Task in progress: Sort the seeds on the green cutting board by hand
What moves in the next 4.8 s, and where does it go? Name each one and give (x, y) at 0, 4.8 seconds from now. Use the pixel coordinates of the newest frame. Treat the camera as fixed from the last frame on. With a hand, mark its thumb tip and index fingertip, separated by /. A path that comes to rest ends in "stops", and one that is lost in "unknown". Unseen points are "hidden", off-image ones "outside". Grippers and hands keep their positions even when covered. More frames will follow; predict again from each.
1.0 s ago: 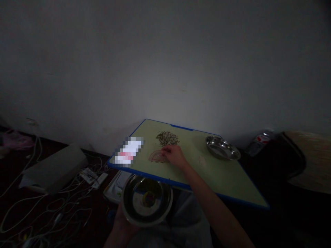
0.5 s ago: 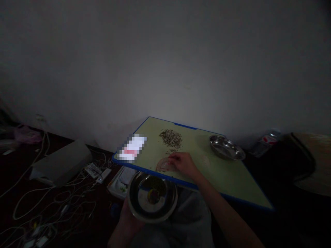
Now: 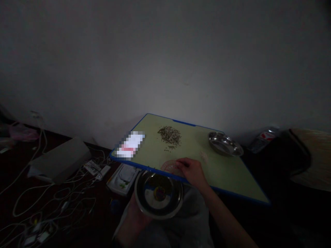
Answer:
round stainless steel bowl: (159, 194) (150, 193)
clear plastic protractor: (171, 167) (165, 145)
left hand: (144, 184)/(147, 182) (137, 184)/(138, 186)
right hand: (177, 163)/(173, 164) (168, 146)/(167, 147)

